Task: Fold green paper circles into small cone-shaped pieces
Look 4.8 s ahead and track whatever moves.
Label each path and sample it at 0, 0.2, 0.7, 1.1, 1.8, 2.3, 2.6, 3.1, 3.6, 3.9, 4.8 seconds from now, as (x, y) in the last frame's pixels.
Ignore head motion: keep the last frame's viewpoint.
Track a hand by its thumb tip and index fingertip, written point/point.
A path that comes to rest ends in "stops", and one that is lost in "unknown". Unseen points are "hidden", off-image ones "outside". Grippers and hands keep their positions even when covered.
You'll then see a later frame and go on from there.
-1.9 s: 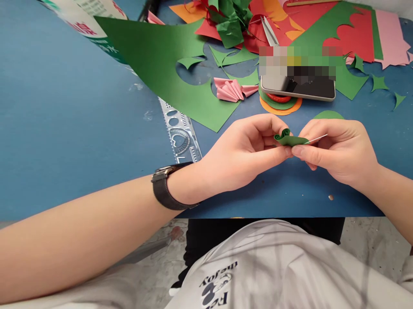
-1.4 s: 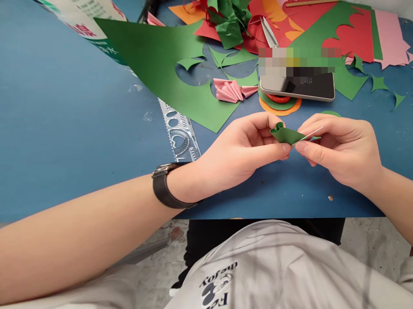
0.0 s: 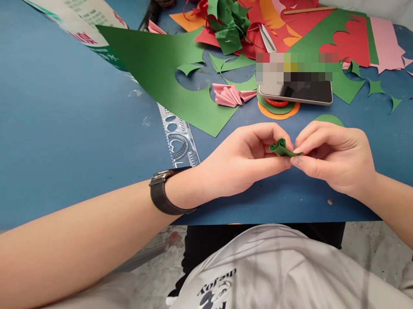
folded green paper cone: (283, 149) (283, 146) (286, 142) (286, 143) (283, 158) (278, 158) (287, 164) (288, 159) (288, 167) stops
thin metal needle: hidden hidden (314, 143) (314, 144) hidden hidden hidden (268, 144) (272, 152) (272, 150) (276, 148)
left hand: (297, 168)/(289, 157) (300, 163)/(286, 154) (310, 167)/(284, 150) (309, 170)/(287, 150) (305, 176)/(286, 164) (292, 161)/(292, 157) (289, 158)/(292, 157) (291, 149)/(287, 150) (287, 155)/(280, 165) (296, 161)/(279, 165) (291, 158)/(284, 163)
right hand: (285, 166)/(300, 165) (290, 161)/(301, 162) (297, 154)/(301, 157) (296, 156)/(301, 158) (290, 162)/(303, 167) (290, 159)/(293, 167) (290, 161)/(288, 169) (294, 149)/(295, 148) (294, 157)/(298, 158) (296, 156)/(308, 163) (294, 156)/(323, 163)

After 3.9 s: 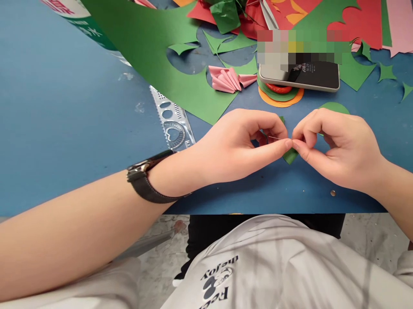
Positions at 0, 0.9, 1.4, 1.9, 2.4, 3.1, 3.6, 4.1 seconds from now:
folded green paper cone: (290, 154) (291, 154) (291, 148) (292, 146) (291, 145) (291, 141) (290, 143) (287, 152)
thin metal needle: (274, 137) (277, 135) (275, 132) (272, 131) (273, 132) (276, 128) (271, 131) hidden
left hand: (299, 149)/(281, 154) (294, 146)/(286, 151) (305, 145)/(287, 147) (313, 147)/(288, 145) (296, 136)/(285, 143) (294, 136)/(286, 141) (298, 135)/(285, 145) (292, 143)/(280, 153)
right hand: (299, 145)/(312, 152) (296, 145)/(328, 151) (297, 140)/(321, 146) (293, 136)/(310, 134) (292, 134)/(305, 135) (295, 131)/(306, 131) (295, 135)/(306, 138) (296, 147)/(296, 146)

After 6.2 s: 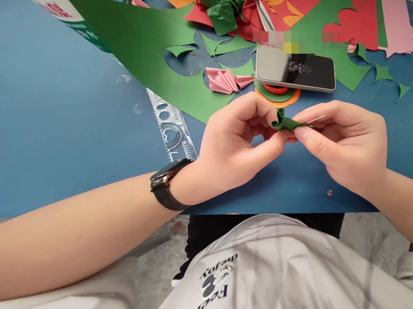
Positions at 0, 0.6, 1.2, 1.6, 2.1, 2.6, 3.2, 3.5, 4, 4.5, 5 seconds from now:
folded green paper cone: (285, 123) (286, 125) (285, 124) (282, 130) (285, 134) (286, 131) (285, 135) (285, 135) (283, 133) (284, 135) (287, 141)
thin metal needle: (314, 120) hidden hidden hidden hidden hidden hidden hidden (305, 126) (305, 130) (306, 134)
left hand: (285, 135)/(277, 136) (285, 139)/(282, 136) (282, 137)/(297, 119) (281, 139)/(288, 136) (281, 144)/(290, 141) (286, 143)/(288, 140) (284, 147)/(284, 144) (284, 148)/(286, 146) (284, 148)/(286, 149) (286, 148)/(291, 150) (283, 151)/(293, 153)
right hand: (297, 132)/(295, 130) (294, 133)/(298, 136) (295, 133)/(293, 137) (291, 138)/(293, 141) (290, 144)/(295, 147) (297, 132)/(288, 135) (292, 137)/(291, 140) (289, 142)/(294, 142) (295, 141)/(293, 142) (293, 142)/(296, 146) (286, 149)/(298, 152)

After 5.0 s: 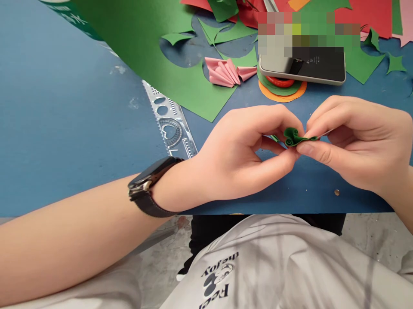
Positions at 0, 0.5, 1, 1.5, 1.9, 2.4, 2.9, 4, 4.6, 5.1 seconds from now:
folded green paper cone: (296, 138) (291, 137) (293, 141) (291, 144) (288, 151) (291, 151) (287, 138) (293, 136) (298, 140) (297, 142)
thin metal needle: (317, 131) (318, 135) (324, 130) (327, 135) (326, 144) (328, 135) (330, 125) hidden (333, 135) (328, 137)
left hand: (290, 149)/(302, 152) (289, 147)/(296, 149) (293, 153)/(293, 156) (293, 153)/(301, 161) (288, 158)/(299, 170) (290, 158)/(301, 167) (292, 147)/(298, 153) (302, 152)/(303, 151) (302, 154)/(306, 154) (301, 154)/(302, 156)
right hand: (295, 147)/(309, 150) (301, 142)/(301, 145) (298, 152)/(314, 143) (296, 159)/(315, 150) (294, 164)/(315, 159) (291, 159)/(315, 159) (301, 141)/(311, 142) (295, 141)/(312, 142) (290, 156)/(321, 152) (288, 160)/(317, 153)

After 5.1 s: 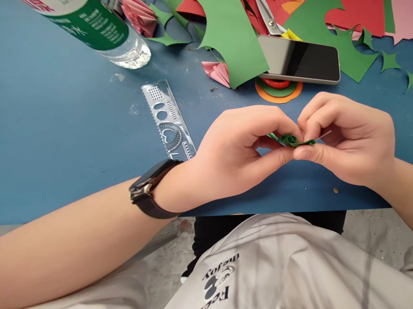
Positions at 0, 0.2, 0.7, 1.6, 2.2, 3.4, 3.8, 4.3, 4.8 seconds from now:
folded green paper cone: (293, 141) (297, 128) (302, 138) (303, 138) (302, 146) (301, 139) (305, 138) (299, 137) (303, 141)
left hand: (298, 153)/(299, 154) (300, 145)/(292, 130) (295, 148)/(297, 146) (291, 147)/(299, 143) (293, 151)/(314, 147) (294, 143)/(307, 138) (298, 149)/(313, 141) (296, 146)/(310, 134) (297, 148)/(319, 145)
right hand: (286, 159)/(313, 151) (290, 151)/(310, 141) (289, 161)/(308, 151) (309, 138)/(297, 133) (301, 146)/(313, 151) (309, 138)/(304, 139) (316, 137)/(307, 139) (305, 141)/(305, 145) (297, 154)/(306, 153)

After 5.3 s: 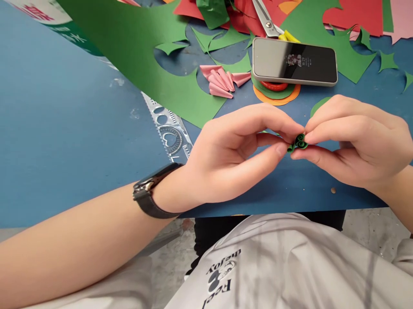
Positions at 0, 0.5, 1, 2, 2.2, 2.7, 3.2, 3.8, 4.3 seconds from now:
folded green paper cone: (298, 143) (297, 139) (297, 145) (262, 153) (274, 142) (280, 144) (255, 111) (275, 125) (275, 125)
left hand: (291, 155)/(317, 141) (296, 152)/(301, 141) (289, 153)/(298, 151) (300, 175)/(278, 157) (293, 145)/(283, 145) (290, 149)/(282, 145) (272, 117)/(281, 104) (262, 125)/(280, 109) (265, 125)/(276, 117)
right hand: (293, 150)/(304, 152) (297, 141)/(297, 144) (297, 141)/(298, 147) (291, 137)/(290, 138) (292, 136)/(295, 128) (286, 165)/(293, 150) (287, 146)/(291, 142) (305, 123)/(303, 118) (311, 116)/(310, 103)

